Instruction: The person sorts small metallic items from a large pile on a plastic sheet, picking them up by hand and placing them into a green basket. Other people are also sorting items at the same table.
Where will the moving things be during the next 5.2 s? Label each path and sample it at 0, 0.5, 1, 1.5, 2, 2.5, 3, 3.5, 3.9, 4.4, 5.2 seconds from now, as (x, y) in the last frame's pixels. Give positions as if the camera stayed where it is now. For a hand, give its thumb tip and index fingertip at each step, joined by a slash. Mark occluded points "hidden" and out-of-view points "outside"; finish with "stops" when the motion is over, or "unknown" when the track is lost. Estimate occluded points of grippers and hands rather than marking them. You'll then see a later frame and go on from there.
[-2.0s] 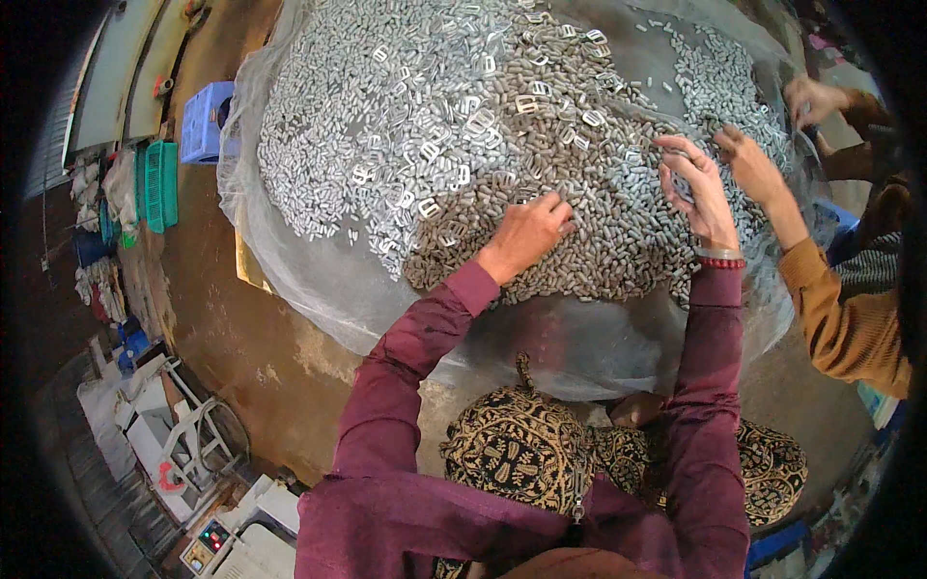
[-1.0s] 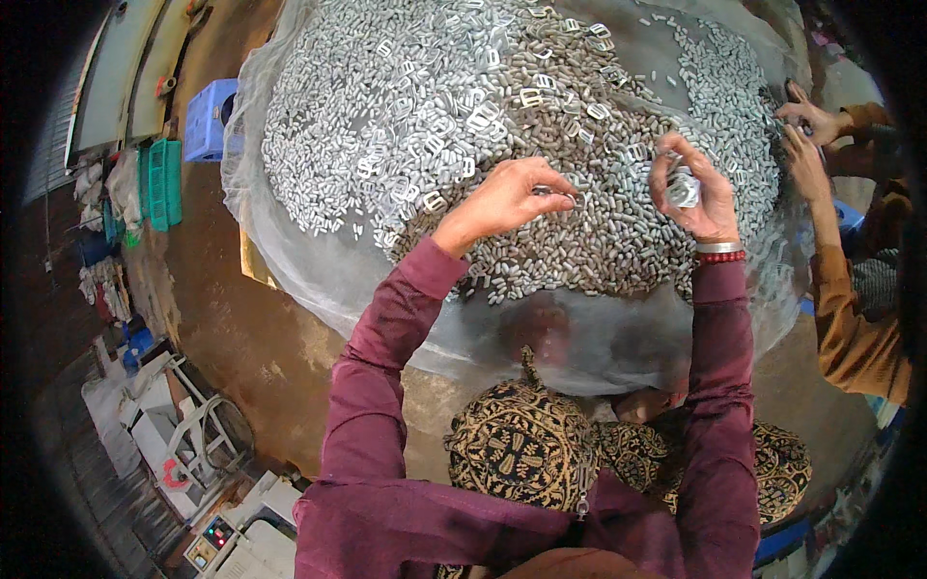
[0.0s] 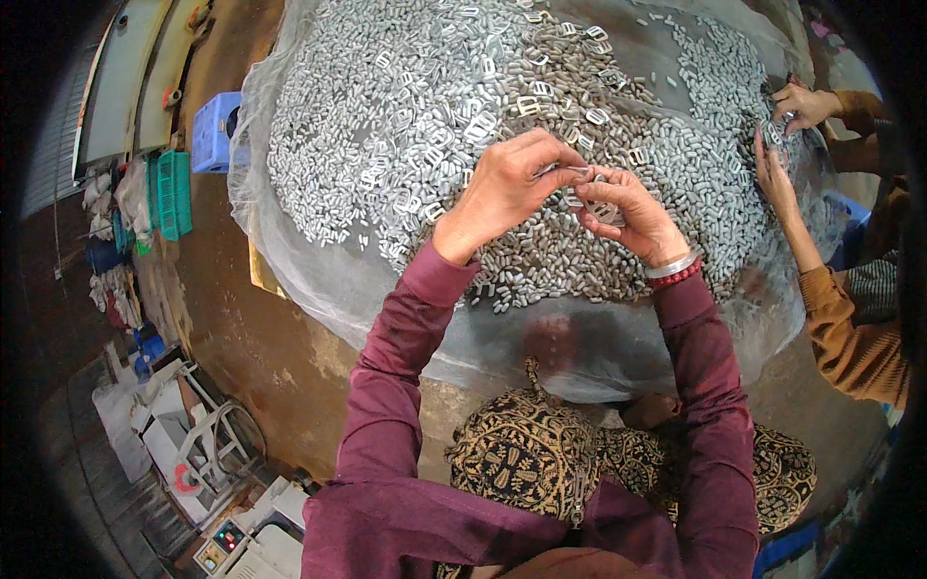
handful of silver metal buckles: (604, 211) (599, 217) (624, 191) (646, 167) (665, 144) (658, 165) (673, 57) hidden hidden hidden hidden
handful of silver metal buckles: (547, 171) (542, 243) (573, 213) (595, 192) (601, 92) hidden hidden hidden hidden hidden hidden
left hand: (569, 175)/(576, 160) (566, 257)/(565, 258) (614, 142)/(617, 134) (600, 190)/(594, 186) (615, 107)/(621, 102) (644, 112)/(638, 102) (628, 144)/(625, 87) (459, 320)/(412, 293) (490, 284)/(429, 244) (487, 217)/(439, 179) (510, 155)/(514, 141)
right hand: (580, 186)/(580, 187) (595, 193)/(588, 191) (664, 142)/(668, 137) (659, 175)/(661, 184) (668, 117)/(654, 118) (682, 150)/(659, 120) (709, 47)/(676, 26) (583, 31)/(599, 12) (557, 156)/(553, 95) (548, 169)/(505, 127) (607, 153)/(591, 126)

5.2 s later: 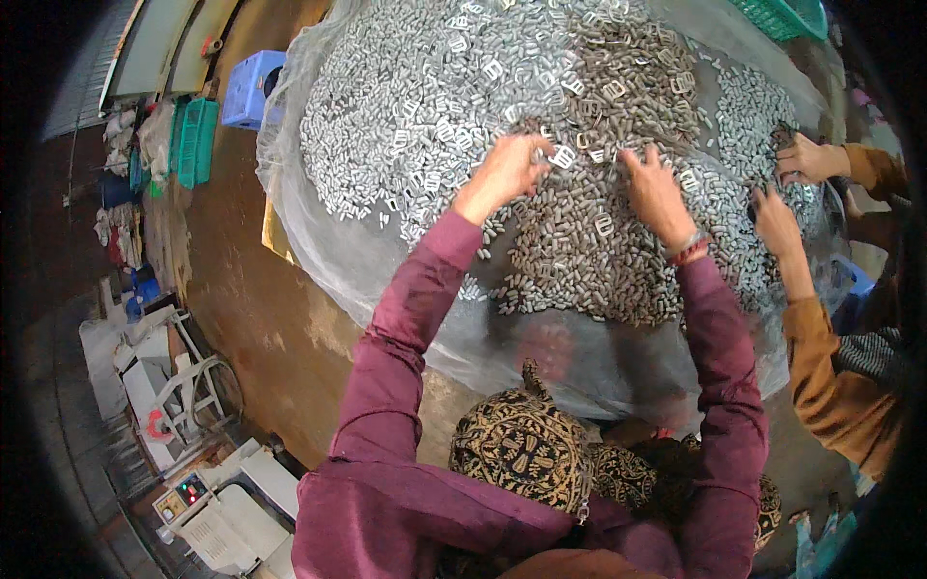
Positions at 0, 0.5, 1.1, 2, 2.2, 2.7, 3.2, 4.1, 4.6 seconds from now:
handful of silver metal buckles: hidden hidden hidden (662, 243) (646, 244) (670, 235) (694, 241) (644, 228) (622, 207)
handful of silver metal buckles: (561, 156) (563, 158) (548, 187) hidden hidden (588, 228) (558, 232) (539, 224) (506, 208)
left hand: (544, 165)/(550, 153) (561, 163)/(562, 161) (563, 199)/(547, 192) (586, 225)/(579, 214) (591, 212)/(583, 211) (599, 244)/(597, 230) (579, 223)/(581, 216) (562, 200)/(570, 201) (523, 191)/(524, 184)
right hand: (636, 181)/(625, 152) (623, 193)/(614, 190) (646, 193)/(636, 188) (656, 213)/(650, 207) (631, 222)/(630, 212) (654, 202)/(650, 216) (713, 229)/(689, 225) (637, 233)/(645, 227) (614, 188)/(611, 170)

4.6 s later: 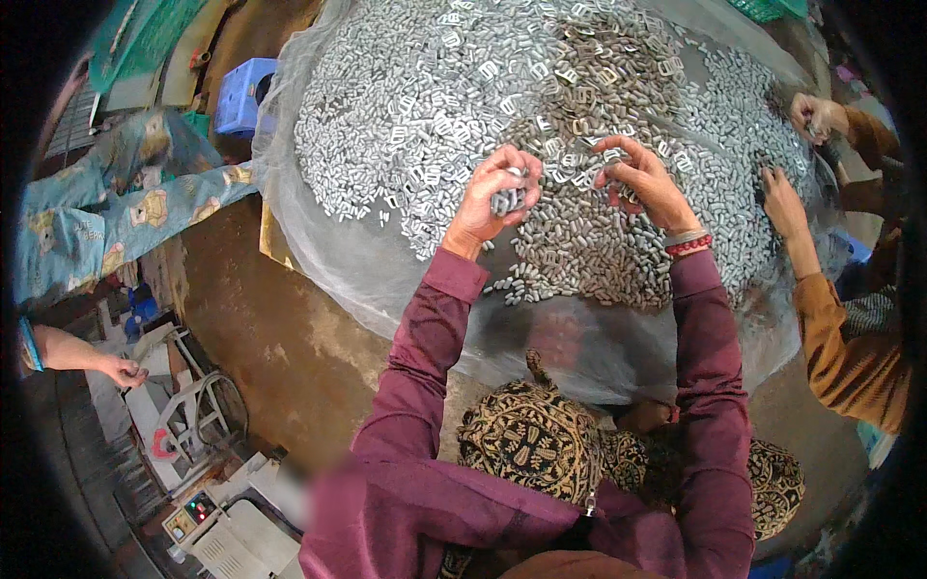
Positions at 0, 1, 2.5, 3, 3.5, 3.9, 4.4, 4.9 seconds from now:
handful of silver metal buckles: (620, 188) hidden hidden (671, 189) (659, 193) (638, 194) (629, 196) (622, 183)
handful of silver metal buckles: (507, 195) hidden (527, 166) (537, 140) (560, 148) (581, 157) (594, 151) (584, 164)
left hand: (523, 178)/(523, 171) (560, 180)/(550, 164) (543, 130)/(551, 131) (545, 149)/(540, 139) (544, 128)/(537, 111) (575, 146)/(571, 142) (591, 155)/(586, 146) (576, 156)/(565, 158)
right hand: (610, 170)/(606, 153) (584, 180)/(597, 171) (639, 158)/(653, 179) (702, 176)/(673, 139) (673, 161)/(654, 155) (644, 163)/(621, 155) (616, 173)/(605, 156) (599, 178)/(595, 168)

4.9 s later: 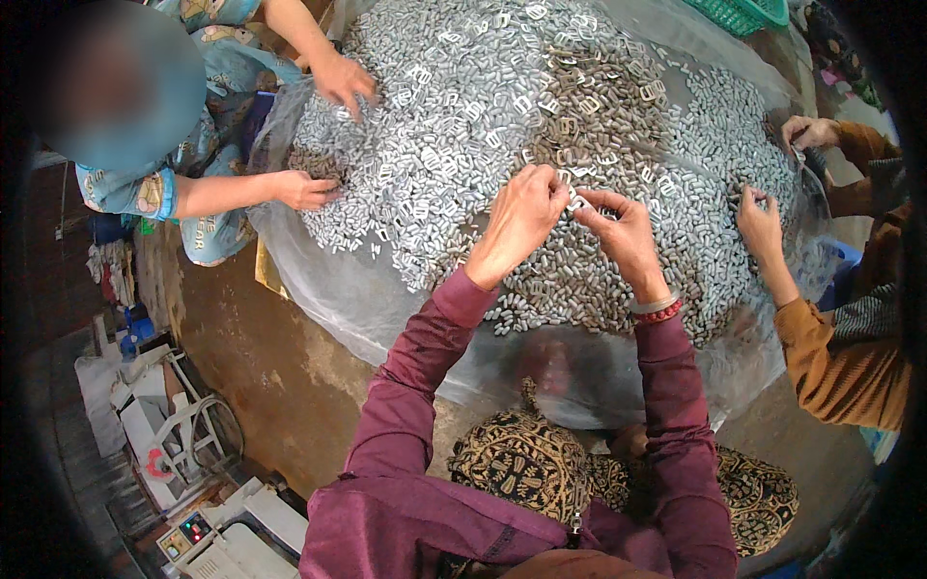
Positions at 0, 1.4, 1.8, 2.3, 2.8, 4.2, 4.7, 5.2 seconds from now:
handful of silver metal buckles: (605, 213) (609, 234) hidden hidden hidden hidden hidden hidden
handful of silver metal buckles: (568, 195) (537, 233) hidden hidden hidden hidden hidden hidden
left hand: (559, 188)/(549, 190) (553, 200)/(559, 199) (624, 239)/(628, 220) (499, 214)/(478, 181) (533, 301)/(535, 253) (495, 217)/(508, 220) (525, 241)/(515, 232) (493, 195)/(495, 208)
right hand: (582, 208)/(579, 199) (620, 220)/(608, 209) (628, 201)/(598, 187) (715, 32)/(701, 21) (582, 226)/(587, 184) (603, 229)/(604, 243) (640, 224)/(629, 205) (608, 263)/(606, 251)

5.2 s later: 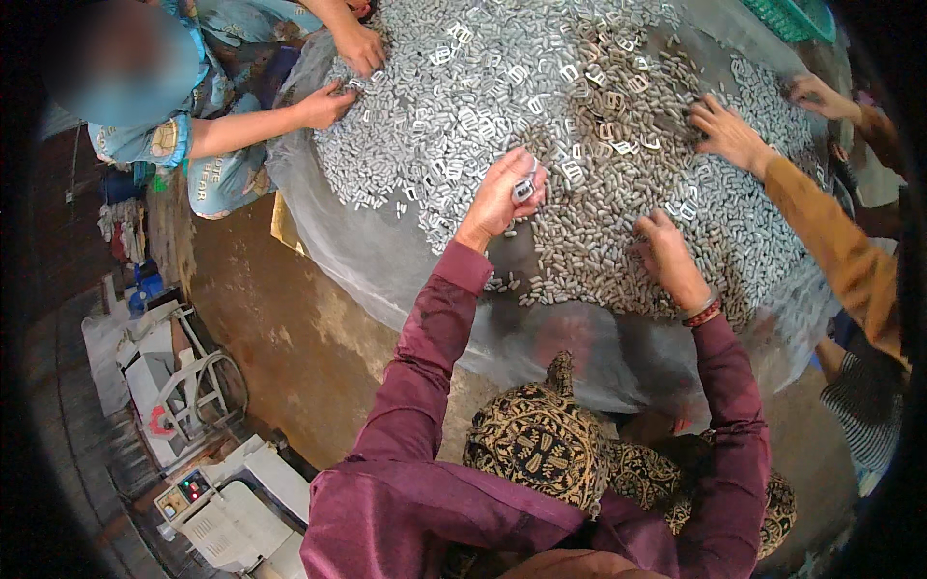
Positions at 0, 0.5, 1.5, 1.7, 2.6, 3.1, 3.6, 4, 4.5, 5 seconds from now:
handful of silver metal buckles: (524, 187) (547, 155) (501, 183) (500, 183) (461, 216) (495, 200) (530, 184) (560, 172) (579, 178) (592, 183)
handful of silver metal buckles: hidden (682, 197) (701, 192) (659, 206) hidden hidden hidden (713, 218) (721, 224) (728, 229)
left hand: (532, 161)/(532, 175) (551, 161)/(545, 145) (503, 162)/(514, 155) (518, 186)/(518, 173) (470, 200)/(483, 188) (518, 214)/(509, 212) (572, 165)/(580, 145) (567, 140)/(578, 157) (606, 138)/(605, 127) (592, 193)/(591, 178)
right hand: (640, 244)/(639, 231) (689, 174)/(681, 174) (709, 169)/(692, 180) (642, 191)/(637, 187) (605, 131)/(613, 143) (627, 181)/(637, 194) (636, 183)/(637, 179) (716, 187)/(708, 194) (681, 211)/(689, 206) (657, 208)/(654, 198)

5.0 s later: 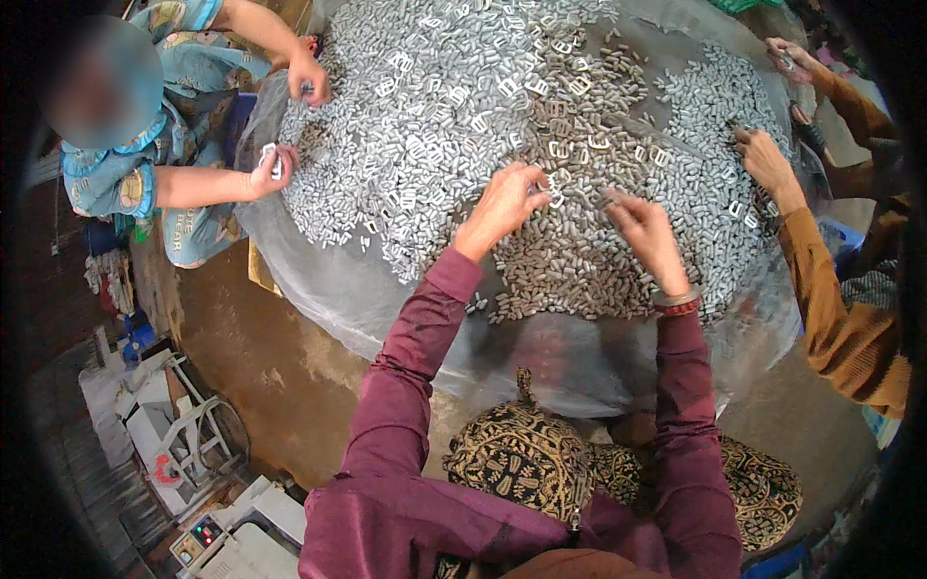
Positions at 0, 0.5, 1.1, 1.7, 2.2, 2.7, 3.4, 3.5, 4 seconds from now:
handful of silver metal buckles: (545, 193) (531, 164) hidden hidden (530, 172) (538, 139) (547, 121) (564, 124) (491, 152)
handful of silver metal buckles: (685, 217) (694, 223) (661, 217) (664, 209) (667, 202) (663, 204) (659, 207) (672, 209) (615, 183)
left hand: (547, 203)/(544, 188) (547, 178)/(534, 168) (532, 173)/(531, 159) (550, 202)/(553, 185) (548, 166)/(558, 142) (548, 136)/(547, 138) (559, 113)/(558, 104) (565, 132)/(561, 115) (495, 130)/(500, 121)
right hand: (612, 208)/(608, 198) (707, 196)/(689, 205) (651, 199)/(656, 201) (647, 211)/(647, 202) (673, 187)/(666, 177) (618, 148)/(614, 135) (646, 188)/(636, 187) (671, 186)/(658, 178) (590, 163)/(591, 170)

